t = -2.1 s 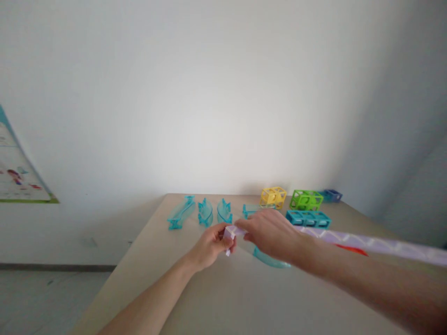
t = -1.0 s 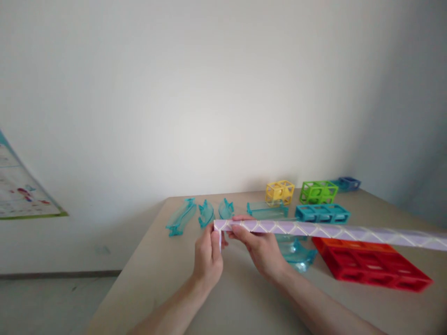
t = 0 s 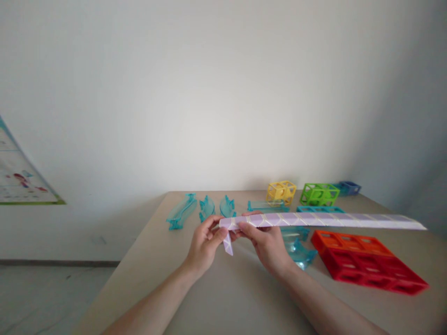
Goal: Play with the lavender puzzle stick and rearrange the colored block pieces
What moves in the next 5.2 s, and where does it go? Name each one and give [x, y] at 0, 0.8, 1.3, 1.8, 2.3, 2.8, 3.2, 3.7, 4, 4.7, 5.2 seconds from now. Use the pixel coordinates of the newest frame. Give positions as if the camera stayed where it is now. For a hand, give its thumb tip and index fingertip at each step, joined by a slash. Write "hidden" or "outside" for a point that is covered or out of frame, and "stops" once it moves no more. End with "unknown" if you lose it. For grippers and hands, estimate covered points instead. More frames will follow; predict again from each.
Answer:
lavender snake puzzle stick: [311, 219] [307, 226] [294, 260] [307, 226] [294, 207] [310, 221] [276, 193] [306, 193] [280, 187] [285, 219] [267, 216]
left hand: [227, 227]/[228, 223] [226, 223]/[223, 229] [221, 217]/[225, 230] [222, 217]/[224, 242] [229, 230]/[231, 244] [230, 230]/[233, 241] [230, 234]/[231, 248] [232, 235]/[235, 243] [231, 233]/[235, 239] [220, 225]/[228, 221] [226, 225]/[221, 214]
right hand: [240, 222]/[241, 219] [236, 225]/[241, 220] [232, 233]/[235, 225] [237, 241]/[234, 230] [242, 239]/[241, 227] [246, 234]/[242, 225] [253, 223]/[244, 217] [258, 227]/[246, 223] [256, 225]/[244, 223] [249, 223]/[245, 213] [249, 220]/[249, 215]

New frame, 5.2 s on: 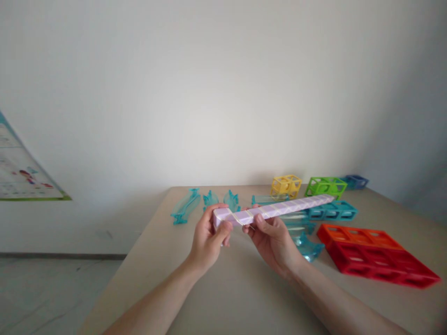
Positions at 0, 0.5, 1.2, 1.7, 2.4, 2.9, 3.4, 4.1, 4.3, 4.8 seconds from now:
lavender snake puzzle stick: [274, 209] [273, 209] [274, 207] [313, 223] [273, 254] [268, 268] [261, 272] [260, 261] [265, 261] [253, 270]
left hand: [231, 219]/[226, 208] [230, 220]/[230, 212] [230, 221]/[241, 226] [232, 218]/[240, 215] [218, 208]/[221, 211] [220, 214]/[235, 217] [221, 226]/[238, 229] [228, 221]/[230, 201] [229, 225]/[231, 204] [223, 213]/[226, 226]
right hand: [256, 214]/[254, 209] [255, 216]/[254, 211] [252, 218]/[250, 213] [245, 220]/[253, 213] [249, 216]/[234, 218] [242, 221]/[231, 239] [245, 232]/[237, 253] [247, 217]/[242, 233] [251, 214]/[246, 232] [236, 226]/[229, 248]

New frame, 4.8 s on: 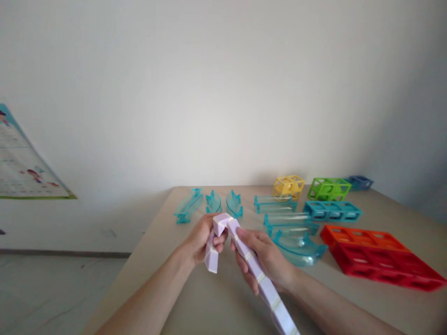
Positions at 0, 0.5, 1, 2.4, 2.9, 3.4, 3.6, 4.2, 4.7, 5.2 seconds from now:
lavender snake puzzle stick: [256, 270] [262, 277] [259, 287] [257, 272] [264, 268] [257, 277] [257, 284] stops
left hand: [226, 213]/[228, 226] [225, 215]/[233, 224] [206, 247]/[231, 243] [225, 216]/[226, 218] [226, 216]/[232, 212] [223, 214]/[228, 224] [225, 211]/[230, 224] [238, 223]/[239, 229] [230, 227]/[240, 234] [231, 233]/[234, 234]
right hand: [239, 227]/[232, 248] [236, 233]/[229, 246] [237, 258]/[229, 276] [241, 228]/[229, 243] [246, 219]/[238, 237] [233, 236]/[233, 250] [232, 241]/[234, 248] [239, 229]/[244, 246] [235, 242]/[234, 249] [235, 240]/[242, 258]

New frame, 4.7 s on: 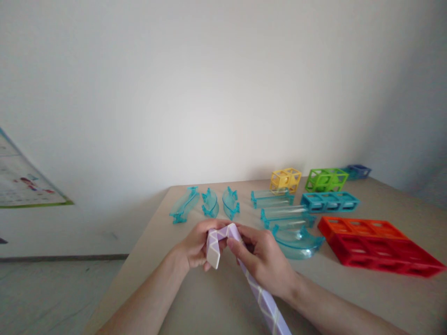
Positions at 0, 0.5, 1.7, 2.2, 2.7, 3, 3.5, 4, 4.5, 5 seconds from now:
lavender snake puzzle stick: [255, 285] [254, 284] [257, 273] [254, 271] [254, 277] [255, 277] [260, 279] [258, 278] [257, 284] [259, 273]
left hand: [225, 225]/[236, 231] [225, 231]/[229, 231] [219, 215]/[232, 214] [218, 214]/[230, 218] [209, 223]/[222, 236] [210, 218]/[223, 231] [223, 217]/[230, 226] [220, 217]/[229, 224] [220, 226]/[229, 222] [219, 222]/[232, 211]
right hand: [229, 240]/[229, 247] [230, 238]/[238, 255] [234, 225]/[224, 241] [234, 226]/[228, 245] [228, 241]/[230, 269] [229, 236]/[221, 265] [228, 234]/[229, 250] [228, 233]/[231, 251] [225, 240]/[222, 246] [234, 230]/[235, 237]

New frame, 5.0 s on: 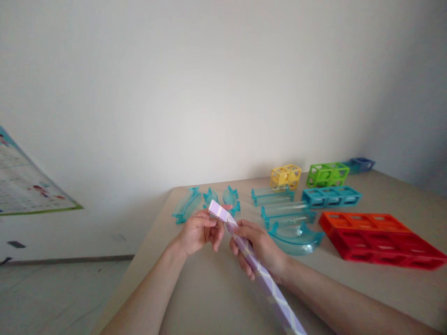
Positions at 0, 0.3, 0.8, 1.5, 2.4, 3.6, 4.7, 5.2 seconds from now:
lavender snake puzzle stick: [258, 269] [253, 275] [244, 275] [220, 266] [218, 263] [251, 231] [302, 279] [316, 308]
left hand: [219, 221]/[232, 210] [222, 212]/[225, 217] [228, 213]/[228, 224] [189, 193]/[196, 204] [231, 220]/[239, 234] [236, 260]/[252, 254] [246, 246]/[251, 234] [243, 251]/[249, 242]
right hand: [234, 229]/[234, 235] [229, 232]/[229, 237] [225, 234]/[228, 238] [216, 271]/[217, 275] [239, 210]/[237, 211] [280, 186]/[275, 193] [279, 271]/[280, 276] [251, 263]/[259, 270]

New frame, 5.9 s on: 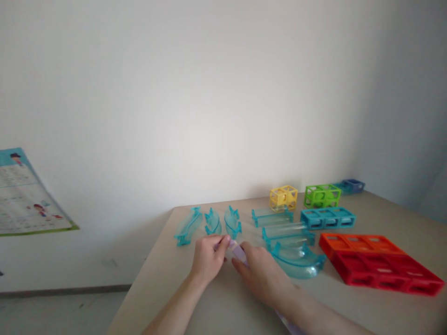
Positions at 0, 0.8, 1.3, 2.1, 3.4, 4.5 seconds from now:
lavender snake puzzle stick: [240, 254] [275, 298] [274, 300] [270, 292] [265, 300] [271, 294]
left hand: [229, 237]/[234, 243] [232, 240]/[233, 253] [230, 241]/[233, 249] [227, 239]/[228, 245] [219, 233]/[230, 235] [216, 240]/[231, 252]
right hand: [237, 255]/[238, 258] [235, 252]/[238, 267] [233, 254]/[233, 270] [237, 249]/[233, 261] [234, 253]/[229, 271] [237, 250]/[234, 276]

